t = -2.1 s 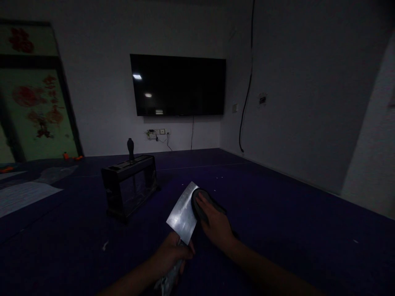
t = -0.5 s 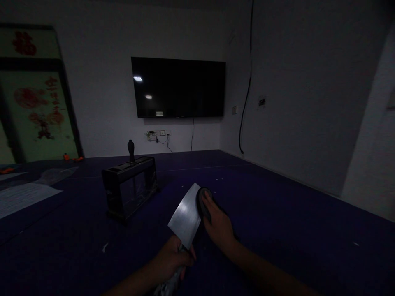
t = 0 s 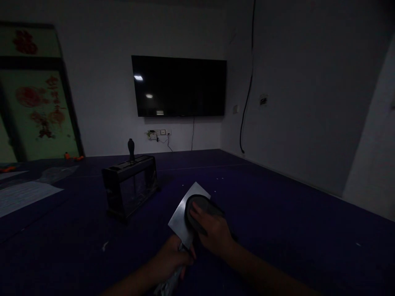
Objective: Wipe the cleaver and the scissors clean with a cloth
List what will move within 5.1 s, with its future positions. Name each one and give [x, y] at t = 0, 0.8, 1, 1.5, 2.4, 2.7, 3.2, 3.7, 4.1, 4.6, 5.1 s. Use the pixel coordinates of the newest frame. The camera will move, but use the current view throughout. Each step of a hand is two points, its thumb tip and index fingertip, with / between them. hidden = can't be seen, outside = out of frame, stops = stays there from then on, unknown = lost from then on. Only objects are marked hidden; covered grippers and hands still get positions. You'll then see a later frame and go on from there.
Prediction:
dark gray cloth: [197, 211] [200, 207] [197, 209] [197, 210] [193, 215] [192, 217] [197, 210] [192, 218] [194, 216] [193, 217] [190, 221]
right hand: [202, 230]/[189, 213] [204, 224]/[191, 204] [200, 227]/[189, 207] [194, 228]/[187, 210] [196, 234]/[184, 218] [197, 237]/[183, 220] [198, 229]/[188, 209] [195, 240]/[182, 221] [197, 235]/[184, 217] [196, 240]/[182, 220] [195, 247]/[179, 226]

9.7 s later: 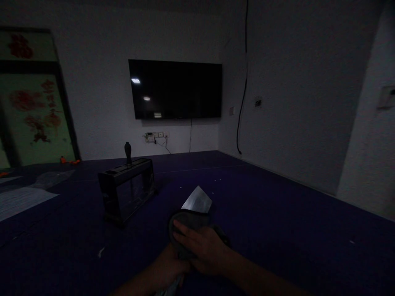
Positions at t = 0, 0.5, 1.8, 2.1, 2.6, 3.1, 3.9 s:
dark gray cloth: [185, 229] [189, 220] [192, 215] [188, 221] [195, 211] stops
left hand: [192, 269]/[197, 249] [191, 271]/[194, 261] [192, 268]/[193, 261] [191, 269]/[193, 262] stops
right hand: [192, 259]/[172, 237] [194, 243]/[178, 224] [194, 235]/[183, 215] [193, 246]/[178, 225] [198, 230]/[185, 211] [198, 225]/[188, 205] [196, 226]/[187, 206]

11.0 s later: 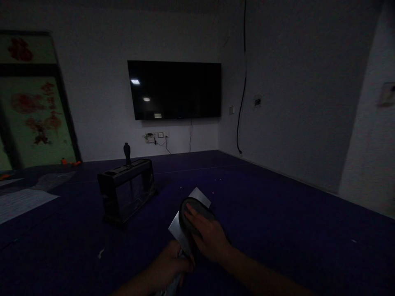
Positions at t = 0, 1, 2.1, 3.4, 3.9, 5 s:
dark gray cloth: [193, 215] [202, 204] [204, 205] [204, 205] [200, 206] [199, 207]
right hand: [196, 233]/[183, 213] [205, 217]/[196, 199] [207, 214]/[200, 198] [205, 215]/[199, 199] [203, 220]/[194, 202] [201, 222]/[191, 204]

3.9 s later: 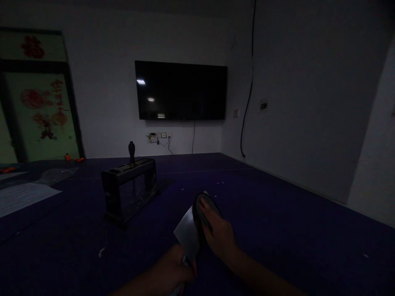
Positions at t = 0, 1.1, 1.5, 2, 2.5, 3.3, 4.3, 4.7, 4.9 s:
left hand: [191, 281]/[195, 272] [192, 281]/[195, 273] [191, 277]/[195, 270] [190, 271]/[193, 264] [191, 278]/[195, 270] [192, 274]/[195, 270] stops
right hand: [206, 224]/[197, 204] [203, 225]/[195, 206] [206, 222]/[198, 204] [203, 228]/[192, 209] stops

